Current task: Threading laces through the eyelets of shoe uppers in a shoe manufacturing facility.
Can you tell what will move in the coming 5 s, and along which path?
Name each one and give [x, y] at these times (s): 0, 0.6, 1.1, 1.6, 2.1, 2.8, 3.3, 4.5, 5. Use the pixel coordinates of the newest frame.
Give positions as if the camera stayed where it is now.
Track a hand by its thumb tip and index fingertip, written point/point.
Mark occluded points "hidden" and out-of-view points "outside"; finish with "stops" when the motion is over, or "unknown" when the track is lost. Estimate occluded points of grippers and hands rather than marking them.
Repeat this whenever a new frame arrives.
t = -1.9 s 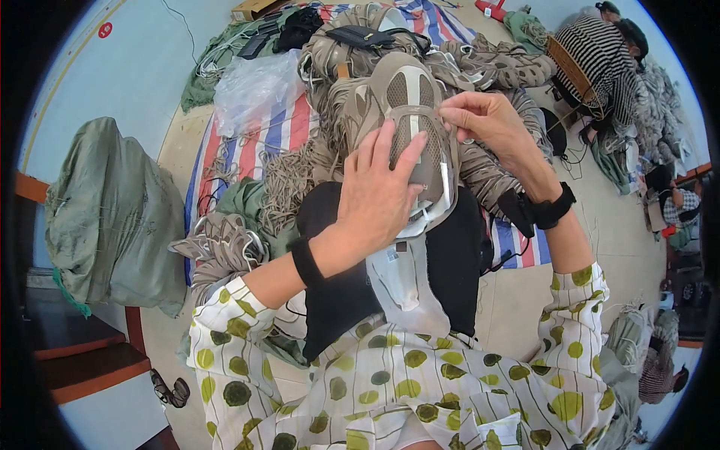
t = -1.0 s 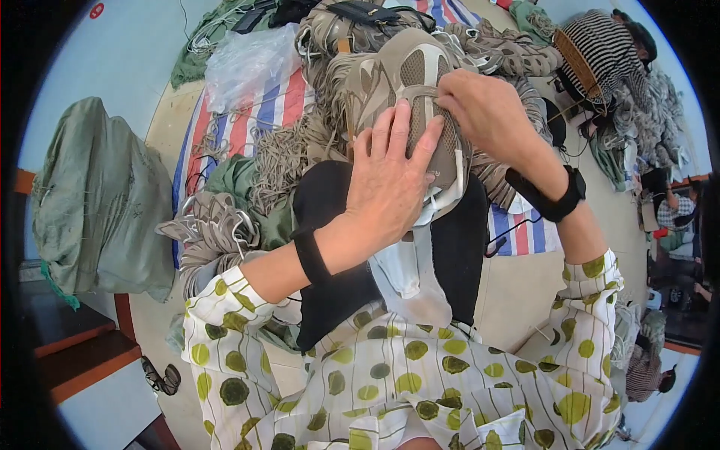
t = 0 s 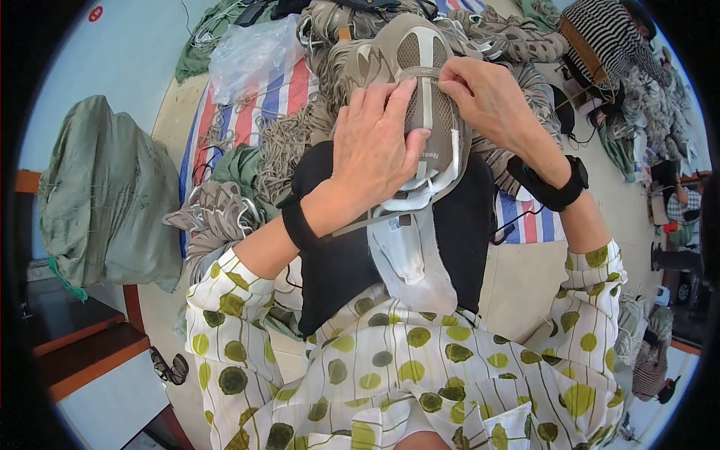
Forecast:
flat taupe shoelace: [428, 73] [425, 73] [413, 73] [413, 70] [428, 72] [438, 210] [451, 80] [422, 66] [410, 78]
left hand: [416, 132]/[411, 81] [419, 133]/[413, 83] [413, 135]/[409, 89] [417, 141]/[411, 94] [406, 74]/[402, 64] [417, 65]/[424, 57] [365, 65]/[370, 69] [66, 359]/[65, 365] [291, 148]/[295, 146]
right hand: [447, 82]/[451, 83] [441, 88]/[441, 92] [431, 78]/[428, 68] [433, 76]/[421, 50] [479, 98]/[467, 81] [410, 262]/[390, 243] [619, 209]/[613, 167] [610, 285]/[615, 277] [480, 99]/[473, 102]

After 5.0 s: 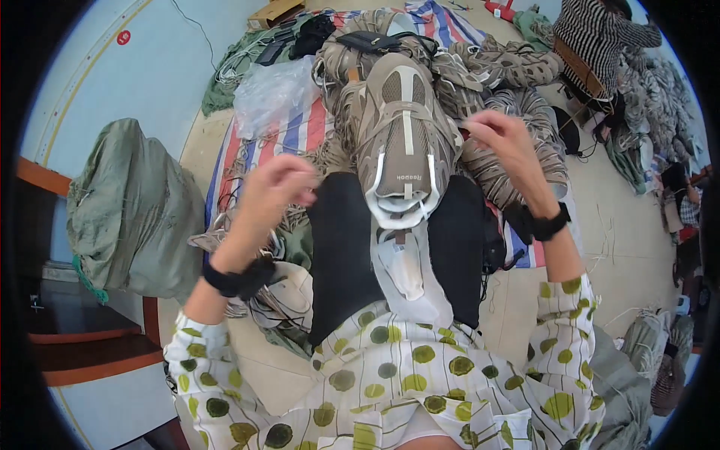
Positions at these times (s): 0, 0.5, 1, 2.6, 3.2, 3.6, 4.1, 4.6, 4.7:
taupe mesh shoe upper: [403, 152] [409, 129] [401, 125] [402, 149] [403, 156] [396, 146] [395, 156] [404, 155] [403, 151]
flat taupe shoelace: [405, 110] [413, 112] [412, 112] [390, 102] [410, 98] [401, 115] [405, 123] [408, 111] [410, 107]
left hand: [305, 174]/[309, 173] [431, 159]/[432, 166] [434, 151]/[439, 153] [365, 132]/[363, 133] [393, 112]/[398, 105] [387, 148]/[383, 110] [373, 140]/[380, 123] [374, 121]/[371, 99] [376, 117]/[372, 97]
right hand: [472, 124]/[467, 129] [449, 119]/[450, 119] [433, 119]/[440, 113] [401, 106]/[407, 102] [405, 91]/[409, 95] [399, 148]/[398, 144] [398, 148]/[402, 152] [412, 193]/[420, 199] [428, 175]/[433, 165]

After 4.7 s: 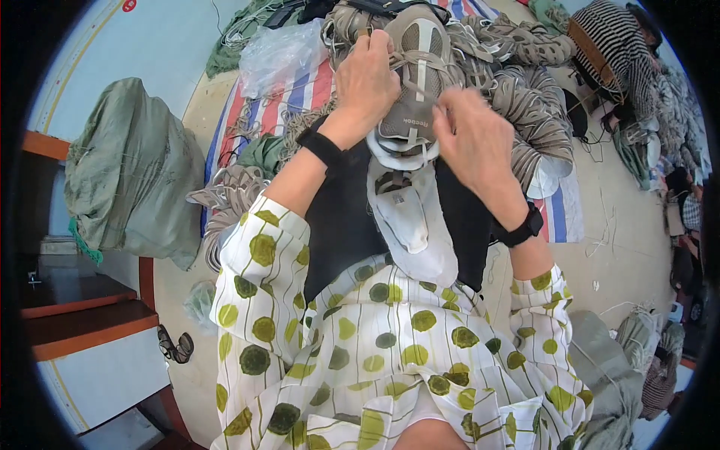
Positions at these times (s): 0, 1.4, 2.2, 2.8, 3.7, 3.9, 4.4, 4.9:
flat taupe shoelace: [423, 60] [446, 69] [430, 58] [427, 55] [420, 77] [424, 59] [423, 71] [423, 68]
left hand: [388, 68]/[386, 48] [431, 71]/[430, 66] [410, 80]/[411, 75] [425, 61]/[421, 62] [390, 239]/[395, 241] [370, 251]/[379, 270] [288, 318]/[287, 332] [304, 354]/[302, 359]
right hand: [438, 125]/[444, 117] [443, 81]/[437, 66] [451, 40]/[445, 40] [433, 62]/[429, 55] [453, 108]/[449, 98] [444, 67]/[446, 62] [466, 68]/[467, 60] [443, 82]/[449, 75]

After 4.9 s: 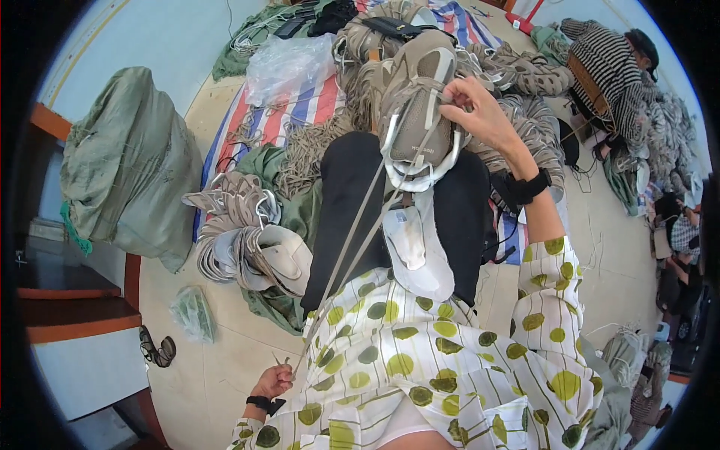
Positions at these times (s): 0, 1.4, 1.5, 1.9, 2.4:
flat taupe shoelace: [428, 96] [432, 109] [431, 109] [423, 106] [436, 115]
left hand: [287, 367]/[285, 372] [382, 221]/[392, 228] [378, 218]/[388, 227] [394, 229]/[395, 241] [475, 288]/[482, 283]
right hand: [446, 111]/[452, 105] [450, 88]/[437, 60] [444, 91]/[430, 61] [435, 79]/[434, 71] [422, 62]/[432, 72]

